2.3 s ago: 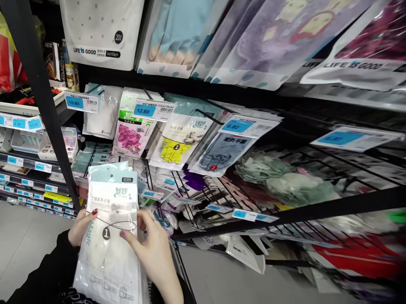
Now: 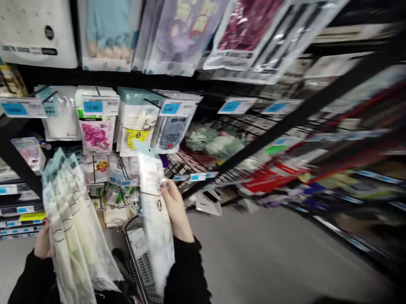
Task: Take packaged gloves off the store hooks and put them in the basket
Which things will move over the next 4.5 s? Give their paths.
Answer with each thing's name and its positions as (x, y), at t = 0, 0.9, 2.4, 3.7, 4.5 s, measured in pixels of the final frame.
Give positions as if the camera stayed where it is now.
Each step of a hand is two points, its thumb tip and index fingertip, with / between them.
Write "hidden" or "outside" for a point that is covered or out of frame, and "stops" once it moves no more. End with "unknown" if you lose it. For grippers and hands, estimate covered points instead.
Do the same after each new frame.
stack of packaged white gloves: (75, 232) (92, 235) (73, 237) (75, 237) (91, 242)
white glove pack with teal header: hidden (91, 242) (196, 220) (156, 205) (113, 229)
left hand: (48, 217)/(49, 222) (71, 214)/(76, 210) (64, 228)/(59, 216) (59, 222)/(53, 223) (68, 225)/(67, 225)

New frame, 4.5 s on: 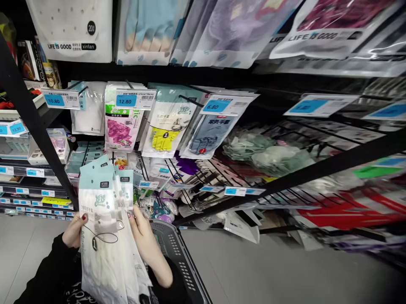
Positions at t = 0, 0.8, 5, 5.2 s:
stack of packaged white gloves: (109, 235) (113, 238) hidden (95, 223)
white glove pack with teal header: hidden (113, 243) (205, 228) (172, 207)
left hand: (88, 213)/(87, 214) (96, 219)/(103, 215) unknown
right hand: (130, 212)/(123, 208) (131, 221)/(134, 223) (180, 194)/(170, 191) (190, 191)/(186, 189)

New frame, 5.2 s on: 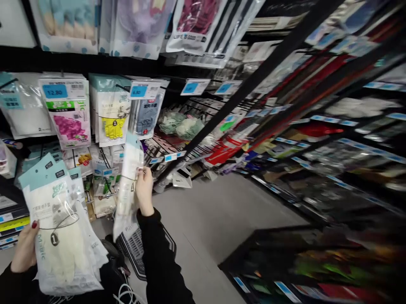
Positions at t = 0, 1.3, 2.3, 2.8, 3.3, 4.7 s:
stack of packaged white gloves: (62, 230) (91, 231) hidden hidden (67, 225) (86, 231)
white glove pack with teal header: hidden (93, 234) (156, 197) (157, 193) (137, 207) hidden
left hand: (39, 219)/(43, 217) (69, 222)/(77, 225) unknown
right hand: (138, 168)/(135, 167) (100, 222)/(102, 207) (134, 178)/(133, 178) (140, 177)/(127, 179) (136, 174)/(129, 178) unknown

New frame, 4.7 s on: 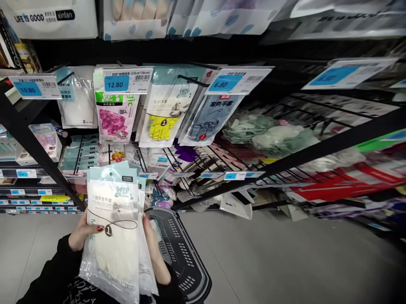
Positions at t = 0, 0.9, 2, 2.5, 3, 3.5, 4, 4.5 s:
stack of packaged white gloves: (115, 232) (139, 223) (111, 212) (113, 212) (118, 215) (147, 218) (131, 229) (139, 231)
white glove pack with teal header: (114, 235) (149, 224) (235, 195) (246, 209) hidden hidden hidden hidden
white glove pack with teal header: hidden hidden hidden hidden hidden (152, 208) (197, 199) hidden
white glove pack with teal header: hidden hidden hidden hidden hidden hidden (128, 222) (135, 228)
left hand: (102, 225)/(98, 198) (127, 216)/(117, 198) (102, 205)/(92, 198) (107, 203)/(96, 195) (113, 206)/(98, 193) (126, 214)/(108, 191) (118, 224)/(108, 200) (124, 230)/(122, 215)

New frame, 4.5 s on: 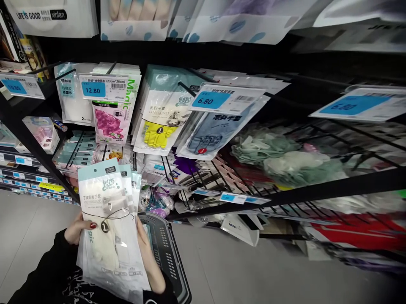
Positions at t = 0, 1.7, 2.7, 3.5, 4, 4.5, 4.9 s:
stack of packaged white gloves: (110, 228) (104, 221) (105, 223) (116, 233) (120, 235) (108, 232) (111, 228)
white glove pack with teal header: (108, 225) (255, 276) (261, 274) hidden hidden hidden hidden
white glove pack with teal header: hidden hidden hidden (116, 233) (121, 235) (159, 219) (251, 282)
left hand: (96, 224)/(99, 211) (93, 211)/(91, 198) (95, 217)/(91, 199) (98, 226)/(103, 211) (104, 224)/(104, 211) (101, 215)/(100, 207) (101, 215)/(98, 200)
right hand: (137, 223)/(131, 215) (222, 240)/(195, 228) (203, 229)/(189, 227) (137, 234)/(129, 228) (133, 224)/(139, 229) (178, 222)/(177, 213) (198, 229)/(194, 228)

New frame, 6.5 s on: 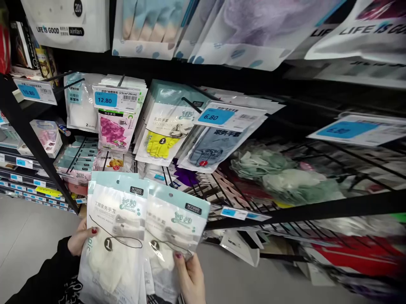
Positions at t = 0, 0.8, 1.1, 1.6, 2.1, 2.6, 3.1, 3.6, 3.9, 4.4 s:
stack of packaged white gloves: (113, 241) (117, 241) (121, 240) (107, 231) (86, 216) (83, 218) (111, 230) (118, 237) (120, 239) (124, 241)
white glove pack with teal header: hidden (117, 241) (121, 242) (199, 226) (245, 276) (234, 249) (149, 219) hidden hidden hidden
left hand: (97, 229)/(101, 215) (102, 226)/(106, 215) (105, 228)/(109, 216) (96, 211)/(96, 207) (72, 201)/(75, 191) (73, 199)/(77, 194) (95, 206)/(95, 202) (101, 213)/(102, 210) (105, 218)/(106, 216) (105, 217)/(111, 213)
right hand: (172, 249)/(170, 241) (154, 240)/(148, 221) (134, 229)/(141, 222) (218, 227)/(224, 217) (208, 220)/(198, 210) (197, 213)/(193, 205) (164, 210)/(161, 209) (146, 223)/(139, 210) (139, 235)/(144, 211) (145, 232)/(145, 218)

